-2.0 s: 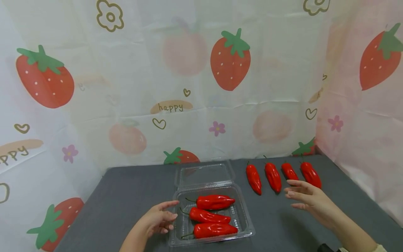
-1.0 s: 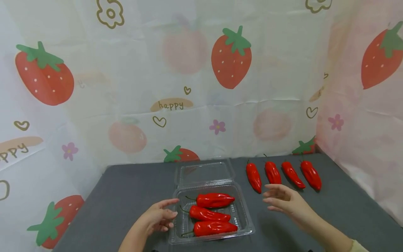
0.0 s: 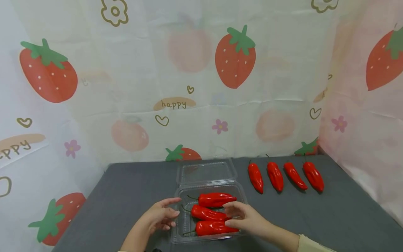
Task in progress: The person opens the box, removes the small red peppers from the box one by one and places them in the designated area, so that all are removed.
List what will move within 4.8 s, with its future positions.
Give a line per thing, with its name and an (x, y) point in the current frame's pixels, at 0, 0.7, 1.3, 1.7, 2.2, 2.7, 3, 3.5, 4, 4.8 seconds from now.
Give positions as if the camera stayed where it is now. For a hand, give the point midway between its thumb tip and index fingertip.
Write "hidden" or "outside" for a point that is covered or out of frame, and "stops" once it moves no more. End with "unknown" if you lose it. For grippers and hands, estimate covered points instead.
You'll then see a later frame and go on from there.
red pepper: (215, 228) (215, 228) (212, 227) (213, 226) (214, 223) (221, 207) (227, 202) (240, 198) (256, 194) (267, 208)
right hand: (220, 207) (211, 218) (209, 219) (209, 217) (210, 214) (215, 200) (220, 191) (234, 184) (248, 181) (258, 194)

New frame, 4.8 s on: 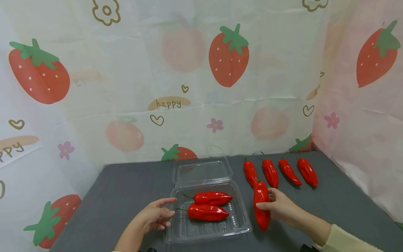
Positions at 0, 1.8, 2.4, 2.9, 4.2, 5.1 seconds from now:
red pepper: (262, 205) (267, 222) stops
red pepper: (208, 213) (208, 213) (208, 213) (208, 213) (206, 213) (204, 223)
right hand: (254, 192) (260, 205) (256, 189) (239, 186) (210, 203) (205, 213)

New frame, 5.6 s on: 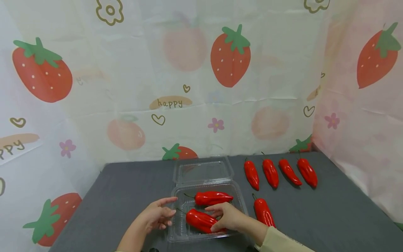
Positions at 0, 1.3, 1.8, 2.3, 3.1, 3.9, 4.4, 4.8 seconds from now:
red pepper: (205, 222) (222, 199) (230, 193) (242, 190) (259, 188) (271, 196) (279, 203) (283, 209)
right hand: (205, 213) (218, 190) (227, 183) (237, 181) (253, 180) (264, 187) (273, 194) (276, 199)

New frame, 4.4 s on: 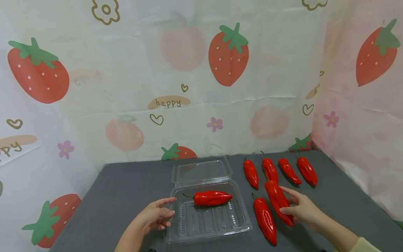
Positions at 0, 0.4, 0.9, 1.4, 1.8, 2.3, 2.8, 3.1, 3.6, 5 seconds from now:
red pepper: (278, 202) (282, 208) (287, 212) (287, 211) (288, 210) (290, 212) (291, 214) (292, 213) (290, 208) (290, 208)
right hand: (272, 193) (276, 198) (279, 202) (280, 202) (281, 203) (282, 206) (285, 211) (285, 209) (287, 204) (232, 181)

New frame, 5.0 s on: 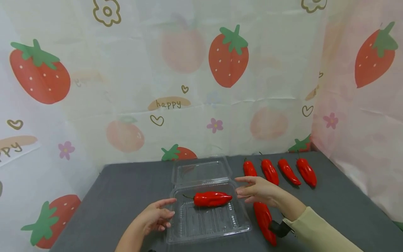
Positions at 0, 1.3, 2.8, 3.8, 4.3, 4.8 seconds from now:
red pepper: (212, 200) (208, 202) (221, 193) (248, 188) (267, 186) (276, 179)
right hand: (232, 181) (209, 191) (216, 188) (242, 179) (260, 177) (268, 172)

